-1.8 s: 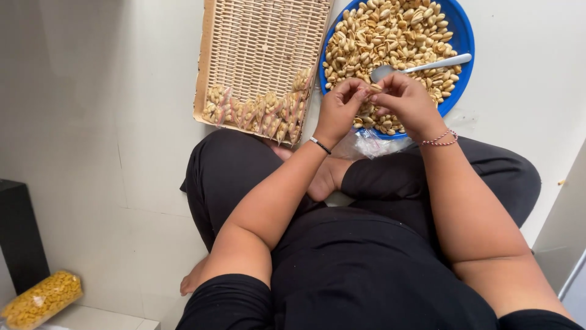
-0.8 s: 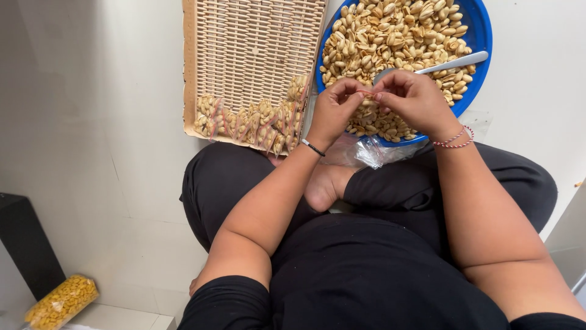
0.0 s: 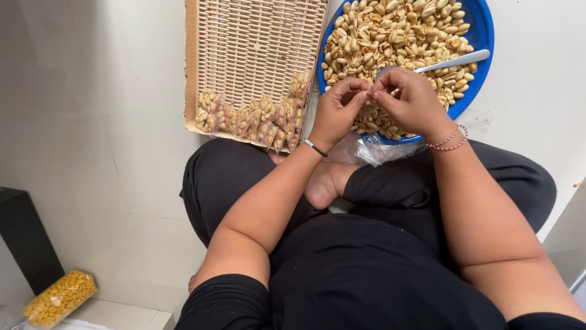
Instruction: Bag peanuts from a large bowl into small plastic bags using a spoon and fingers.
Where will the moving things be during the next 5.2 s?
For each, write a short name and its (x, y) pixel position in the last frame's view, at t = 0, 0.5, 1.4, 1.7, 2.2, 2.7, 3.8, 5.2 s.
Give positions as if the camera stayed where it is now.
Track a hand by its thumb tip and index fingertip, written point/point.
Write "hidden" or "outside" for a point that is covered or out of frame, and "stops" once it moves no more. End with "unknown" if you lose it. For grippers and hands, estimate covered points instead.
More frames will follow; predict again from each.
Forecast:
small clear bag of peanuts: (370, 99) (371, 98) (368, 89) (375, 87) (376, 88) (379, 82) (293, 79) (291, 85)
left hand: (367, 90)/(371, 87) (364, 86)/(363, 82) (368, 96)/(360, 65) (373, 97)/(369, 85) (371, 98)/(372, 79) (371, 97)/(367, 75) (302, 88)/(276, 84) (335, 148)/(322, 107)
right hand: (372, 95)/(375, 91) (377, 94)/(380, 90) (387, 98)/(386, 68) (384, 92)/(387, 79) (381, 94)/(384, 83) (407, 80)/(386, 58) (386, 83)/(383, 69) (355, 131)/(353, 134)

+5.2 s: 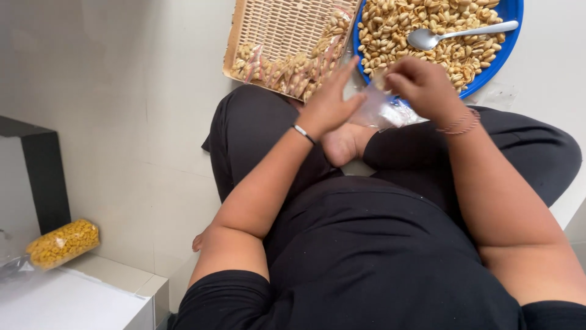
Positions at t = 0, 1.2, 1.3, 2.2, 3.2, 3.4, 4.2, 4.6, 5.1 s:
small clear bag of peanuts: (335, 27) (344, 26) (343, 28) (329, 50) stops
small clear zip bag: (374, 99) (405, 82) (404, 83) (393, 70) (387, 89) (391, 85) (387, 84) (389, 79) (378, 70)
left hand: (368, 96)/(360, 55) (343, 29)/(352, 18) (352, 22)/(351, 24) (392, 77)/(387, 77) (385, 88)/(380, 95) (393, 106)/(403, 61) (395, 97)/(394, 65) (397, 91)/(390, 64) (389, 80)/(383, 52)
right hand: (390, 77)/(387, 81) (421, 77)/(421, 81) (420, 78)/(421, 81) (395, 77)/(401, 74) (397, 97)/(396, 98) (406, 86)/(398, 84) (395, 85)/(394, 82) (405, 78)/(408, 67) (518, 31)/(518, 31)

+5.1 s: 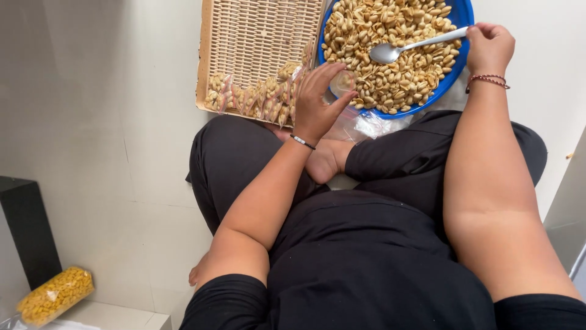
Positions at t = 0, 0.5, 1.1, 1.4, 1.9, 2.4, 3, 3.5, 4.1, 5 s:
metal spoon: (421, 43) (421, 45) (432, 37) (421, 29) (477, 61) (465, 51) (453, 34) (505, 13) (448, 30) (476, 23)
small clear zip bag: (342, 83) (335, 72) (343, 77) (345, 78) stops
left hand: (355, 91)/(345, 65) (348, 81)/(335, 55) (356, 87)/(345, 60) (358, 88)/(348, 61) stops
right hand: (472, 27)/(472, 26) (456, 37)/(456, 28) (473, 37)/(471, 26) (461, 5)/(439, 19) (524, 21)/(503, 41) (504, 16)/(483, 35) (493, 3)/(469, 23) outside/(526, 6) (488, 9)/(465, 21) outside/(504, 8)

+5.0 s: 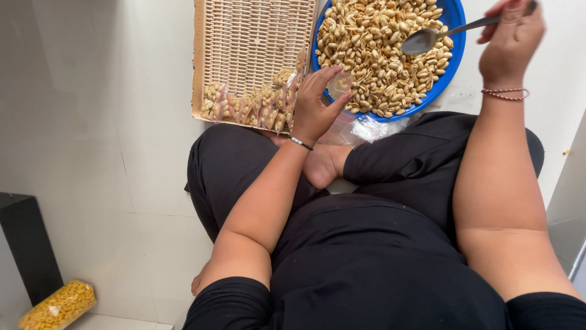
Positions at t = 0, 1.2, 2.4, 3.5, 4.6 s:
metal spoon: (465, 27) (444, 24) (434, 31) (423, 47) (443, 20)
small clear zip bag: (340, 85) (345, 79) (383, 57) (374, 65) (359, 62)
left hand: (353, 95)/(342, 67) (357, 86)/(345, 60) (389, 70)/(376, 44) (384, 67)/(373, 44) (368, 69)/(358, 39)
right hand: outside/(493, 9) outside/(471, 3) outside/(450, 20) (447, 34)/(431, 46) outside/(462, 6)

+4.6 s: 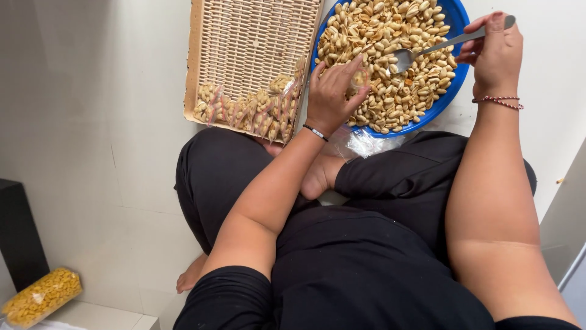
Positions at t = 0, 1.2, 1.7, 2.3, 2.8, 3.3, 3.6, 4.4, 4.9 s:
metal spoon: (449, 43) (412, 75) (447, 43) (450, 50) (412, 70) (417, 71) (409, 74) (429, 69) (432, 63)
small clear zip bag: (360, 79) (364, 83) (362, 80) (363, 80) (363, 82) (365, 82) (364, 83) (361, 93) (361, 94)
left hand: (368, 86)/(360, 56) (376, 89)/(368, 63) (369, 86)/(362, 59) (373, 86)/(367, 61) (374, 86)/(366, 60) (373, 86)/(366, 60) (375, 87)/(367, 61) (363, 94)/(358, 88) (360, 89)/(351, 78)
right hand: (498, 10)/(470, 30) (445, 64)/(426, 69) (491, 10)/(464, 31) (513, 13)/(482, 29) (446, 57)/(427, 65) (456, 73)/(436, 72) (435, 71)/(423, 77) (452, 58)/(469, 65) (362, 98)/(367, 87)

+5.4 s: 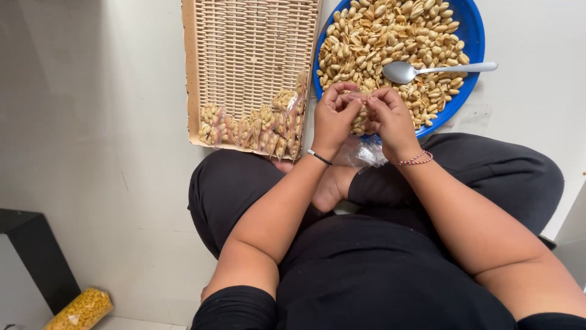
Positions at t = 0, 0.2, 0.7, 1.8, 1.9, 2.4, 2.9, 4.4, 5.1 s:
small clear zip bag: (363, 110) (365, 105) (365, 110) (363, 112) (364, 112) (369, 104) (357, 94) (372, 99) (259, 98)
left hand: (359, 101)/(354, 85) (359, 98)/(357, 92) (361, 98)/(360, 92) (363, 97)/(365, 91) (361, 96)/(364, 92) (376, 121)/(370, 83) (362, 98)/(354, 76) (369, 104)/(367, 92) (261, 96)/(262, 96)
right hand: (371, 98)/(371, 100) (375, 94)/(374, 94) (371, 101)/(374, 99) (366, 96)/(370, 98) (369, 95)/(372, 98) (377, 89)/(381, 92) (360, 105)/(363, 88) (375, 96)/(378, 94) (365, 102)/(361, 97)

